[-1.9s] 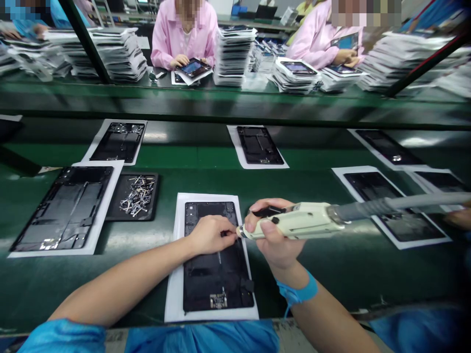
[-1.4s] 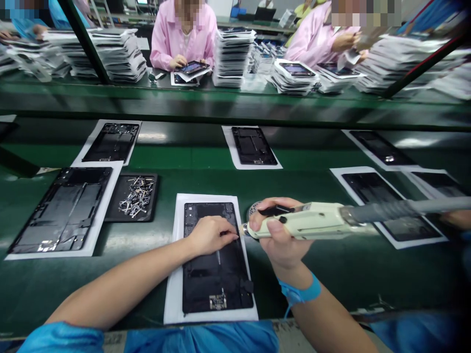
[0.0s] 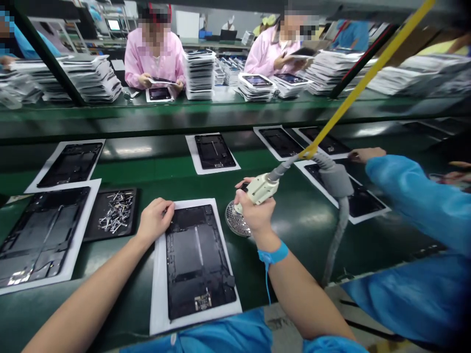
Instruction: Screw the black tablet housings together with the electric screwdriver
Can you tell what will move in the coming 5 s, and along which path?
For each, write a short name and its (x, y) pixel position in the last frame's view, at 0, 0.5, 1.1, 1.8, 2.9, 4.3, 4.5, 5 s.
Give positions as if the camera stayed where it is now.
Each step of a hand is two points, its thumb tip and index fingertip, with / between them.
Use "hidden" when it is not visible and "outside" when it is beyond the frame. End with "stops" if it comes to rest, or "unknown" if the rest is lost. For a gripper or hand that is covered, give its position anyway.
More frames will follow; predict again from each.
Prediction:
electric screwdriver: (261, 189) (258, 190) (265, 195) (266, 193) (266, 194) (169, 192) (172, 191) (189, 184)
left hand: (173, 206)/(174, 210) (173, 206)/(174, 211) (141, 201)/(145, 203) (114, 197)/(113, 201) (164, 218)/(168, 220) (172, 224)/(170, 217) (172, 224)/(170, 218) (167, 220)/(167, 213)
right hand: (237, 191)/(243, 182) (235, 191)/(242, 183) (240, 194)/(245, 189) (239, 195)/(246, 188) (240, 193)/(246, 188) (150, 199)/(155, 190) (151, 199)/(156, 191) (171, 190)/(179, 183)

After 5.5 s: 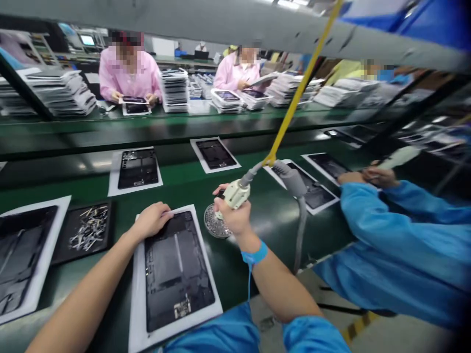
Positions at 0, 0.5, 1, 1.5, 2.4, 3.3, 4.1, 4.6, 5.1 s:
electric screwdriver: (236, 194) (227, 202) (226, 200) (232, 203) (199, 251) (230, 211) (226, 209) (228, 203) (229, 198)
black tablet housing on white sheet: (175, 269) (177, 240) (178, 240) (177, 242) (169, 241) (149, 201) (123, 167) stops
black tablet housing on white sheet: (138, 168) (138, 168) (138, 168) (138, 168) (138, 168) (138, 168) (94, 156) (60, 147) (175, 270)
left hand: (171, 214)/(168, 217) (169, 199)/(168, 203) (169, 199)/(169, 203) (170, 200)/(170, 203) (167, 209)/(163, 201) (122, 195)/(124, 195) unknown
right hand: (213, 199)/(217, 191) (207, 206)/(210, 198) (206, 205)/(211, 196) (208, 208)/(213, 199) (178, 264)/(176, 247) (207, 214)/(211, 207) (206, 210)/(208, 204) (207, 206)/(211, 200) (209, 203)/(213, 196)

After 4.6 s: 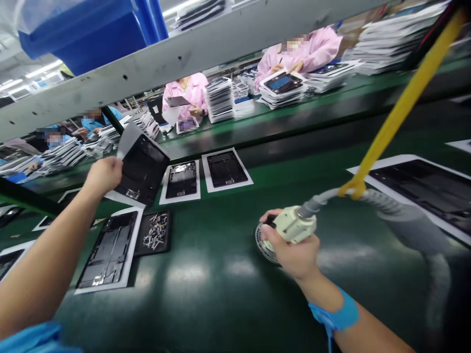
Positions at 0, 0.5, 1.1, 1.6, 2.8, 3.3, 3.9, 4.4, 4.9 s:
black tablet housing on white sheet: (141, 170) (226, 286) (234, 297) (234, 297) (234, 297) (235, 292) (238, 301) stops
left hand: (126, 163)/(123, 171) (193, 280)/(197, 284) (179, 263)/(179, 256) (155, 216)/(156, 220) (203, 235)/(201, 232) (209, 230)/(212, 231) (201, 240)/(205, 241) (204, 252)/(206, 246) (200, 247)/(204, 242)

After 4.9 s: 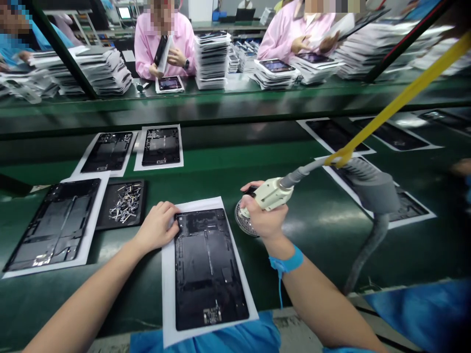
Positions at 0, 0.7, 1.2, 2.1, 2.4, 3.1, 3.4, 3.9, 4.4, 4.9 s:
electric screwdriver: (271, 194) (275, 195) (183, 196) (250, 183) (278, 193) (267, 195) (265, 196) (251, 213) (227, 216) (259, 207)
black tablet housing on white sheet: (208, 267) (205, 267) (198, 273) (202, 271) (204, 234) (207, 205) (208, 204) (202, 207) (198, 206) (203, 211)
left hand: (176, 220)/(180, 215) (172, 215)/(180, 216) (171, 211)/(177, 216) (198, 211)/(193, 204) (200, 187)/(197, 191) (201, 169)/(199, 173) (201, 169)/(199, 173) (202, 171)/(201, 173) (203, 171)/(202, 172) (182, 212)/(171, 216)
right hand: (242, 196)/(248, 189) (245, 194)/(251, 188) (160, 206)/(164, 194) (221, 185)/(227, 174) (248, 195)/(257, 184) (239, 197)/(247, 185) (238, 199)/(246, 186) (221, 217)/(227, 202) (201, 221)/(206, 212) (226, 211)/(232, 198)

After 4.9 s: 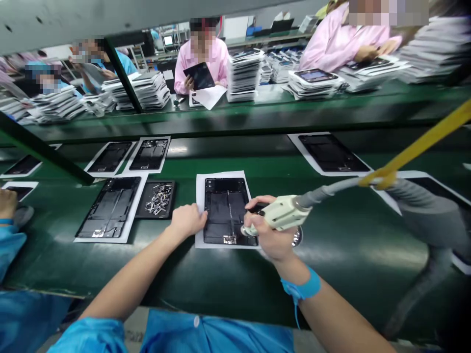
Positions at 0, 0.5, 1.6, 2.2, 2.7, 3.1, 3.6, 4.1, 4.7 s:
electric screwdriver: (282, 214) (293, 211) (299, 208) (311, 199) (307, 199) stops
black tablet housing on white sheet: (227, 211) (211, 159) (201, 158) stops
black tablet housing on white sheet: (149, 154) (149, 154) (148, 139) (226, 260) (227, 282) (229, 279) stops
left hand: (205, 213)/(194, 215) (187, 156)/(188, 161) (153, 157)/(157, 158) (256, 328)/(249, 328) (227, 245)/(224, 244) (222, 217)/(218, 220) (227, 215)/(225, 219) (155, 185)/(156, 188) (152, 185)/(154, 188)
right hand: (248, 214)/(255, 203) (262, 209)/(269, 200) (265, 204)/(272, 199) (278, 198)/(285, 191) (276, 199)/(282, 192) (276, 199)/(284, 191) (275, 199)/(282, 192) stops

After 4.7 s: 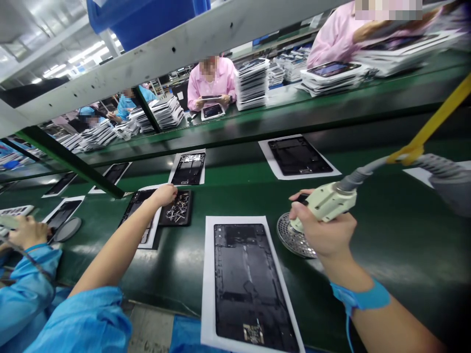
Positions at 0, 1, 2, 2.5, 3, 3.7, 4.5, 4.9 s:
electric screwdriver: (328, 202) (326, 203) (324, 205) (324, 203) (323, 203) (236, 194) (237, 192) (328, 200)
black tablet housing on white sheet: (250, 282) (250, 276) (248, 269) (254, 259) (256, 259) (250, 262) (249, 262) (254, 260)
left hand: (173, 195)/(174, 198) (215, 236)/(218, 231) (244, 218)/(241, 222) (245, 211)/(244, 214) (247, 209)/(248, 212) (224, 213)/(225, 216) (224, 214)/(225, 218) (242, 212)/(239, 213)
right hand: (291, 202)/(298, 197) (291, 203)/(296, 198) (288, 205)/(295, 196) (290, 204)/(297, 196) (290, 204)/(297, 195) (217, 200)/(221, 192) (219, 197)/(224, 188) (293, 201)/(302, 191)

